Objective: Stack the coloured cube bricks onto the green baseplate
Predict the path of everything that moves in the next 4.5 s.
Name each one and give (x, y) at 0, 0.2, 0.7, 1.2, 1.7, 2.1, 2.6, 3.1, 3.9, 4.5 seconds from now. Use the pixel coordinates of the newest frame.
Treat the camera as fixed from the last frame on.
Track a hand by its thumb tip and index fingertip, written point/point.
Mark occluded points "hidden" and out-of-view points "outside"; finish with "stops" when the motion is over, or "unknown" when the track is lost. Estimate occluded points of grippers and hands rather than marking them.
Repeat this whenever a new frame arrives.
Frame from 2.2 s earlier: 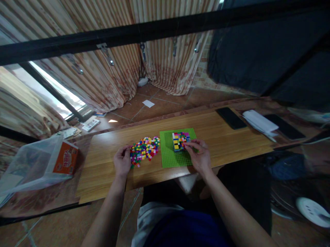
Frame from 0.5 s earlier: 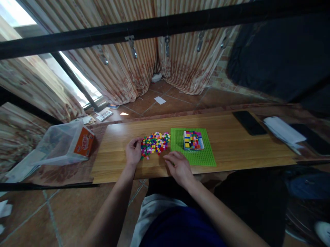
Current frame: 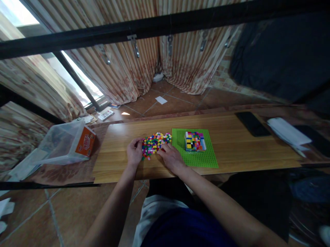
small light-coloured brick: hidden hidden (163, 152) (195, 148) (199, 144) (200, 143) (200, 144) hidden hidden hidden
right hand: (161, 154)/(158, 155) (162, 154)/(159, 155) (165, 155)/(161, 157) (197, 151)/(194, 149) (201, 146)/(199, 144) (200, 145)/(201, 143) (199, 145)/(200, 142) (198, 149)/(196, 146) (168, 151)/(167, 151) (173, 153)/(169, 154)

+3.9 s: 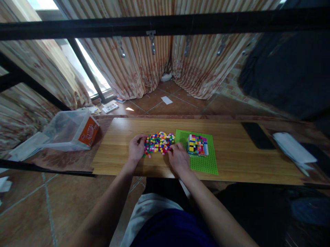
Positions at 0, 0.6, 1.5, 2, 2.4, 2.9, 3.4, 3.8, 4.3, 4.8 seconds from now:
small white brick: hidden hidden (165, 156) (191, 157) (198, 149) (197, 148) (196, 149) (196, 148) (196, 148) hidden
right hand: (169, 151)/(169, 151) (175, 153)/(171, 154) (166, 156)/(164, 157) (193, 160)/(189, 157) (200, 152)/(198, 150) (197, 151)/(197, 148) (197, 150)/(197, 150) (197, 150)/(197, 149) (198, 148)/(198, 148) (202, 148)/(202, 147)

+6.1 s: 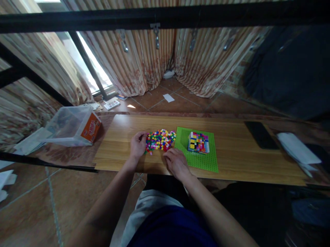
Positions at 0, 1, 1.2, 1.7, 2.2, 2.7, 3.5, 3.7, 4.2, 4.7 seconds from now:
small pink brick: (151, 153) (151, 153) (151, 153) (151, 153) (151, 153) (151, 153) (152, 152) (155, 153) (198, 153) (201, 147)
small red brick: (164, 154) (200, 147) (199, 146) (200, 146) (201, 147) hidden hidden hidden hidden hidden
right hand: (166, 157)/(162, 159) (201, 149)/(199, 147) (200, 147)/(199, 146) (201, 148)/(200, 147) (201, 147)/(200, 147) (200, 149)/(199, 149) (152, 154)/(152, 155) (157, 154)/(155, 156) (199, 154)/(196, 152) (202, 147)/(200, 146)

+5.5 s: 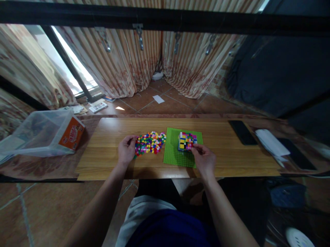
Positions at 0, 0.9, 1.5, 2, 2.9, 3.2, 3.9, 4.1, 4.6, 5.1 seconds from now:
green baseplate with brick structure: (184, 148) (184, 148) (184, 148) (184, 148) (184, 148) (184, 148) (184, 148) (184, 148) (186, 150) (201, 147)
small cube brick: hidden hidden hidden (155, 156) (193, 149) (192, 148) (192, 149) hidden hidden hidden
right hand: (192, 147)/(192, 146) (187, 153)/(185, 151) (156, 154)/(153, 155) (155, 158)/(153, 160) (195, 149)/(194, 149) (193, 149)/(193, 148) (192, 148)/(193, 150) (197, 146)/(197, 144) (184, 152)/(181, 134) (194, 140)/(207, 132)

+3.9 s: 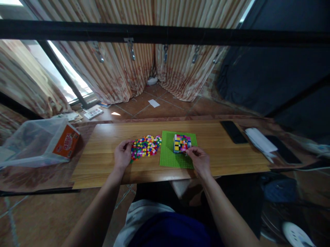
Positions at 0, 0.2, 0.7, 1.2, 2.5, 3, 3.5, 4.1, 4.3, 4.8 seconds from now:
green baseplate with brick structure: (179, 150) (179, 150) (181, 152) (196, 148) (179, 148) (182, 146) stops
small purple brick: hidden hidden hidden hidden hidden hidden (156, 156) (181, 149) (203, 142) (196, 142)
right hand: (187, 150)/(188, 151) (191, 147)/(192, 145) (179, 154)/(176, 137) (189, 142)/(201, 133) (171, 140)/(185, 133) (160, 154)/(157, 153) (156, 155)/(154, 157) (184, 149)/(179, 149) (202, 143)/(199, 144) (198, 143)/(194, 144)

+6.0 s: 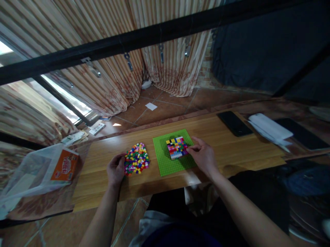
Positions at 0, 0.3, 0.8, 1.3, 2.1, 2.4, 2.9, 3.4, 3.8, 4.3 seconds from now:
left hand: (124, 158)/(125, 156) (123, 157)/(124, 155) (138, 150)/(141, 149) (141, 150)/(144, 149) (179, 150)/(185, 150) (180, 150)/(185, 146) (182, 148)/(184, 143) (182, 149)/(184, 143) (183, 149)/(184, 147) (169, 157)/(171, 150)
right hand: (186, 147)/(189, 137) (190, 146)/(192, 139) (190, 145)/(190, 141) (192, 143)/(191, 140) (195, 141)/(192, 139) (192, 143)/(189, 140) (189, 145)/(186, 144) (186, 146)/(184, 146) stops

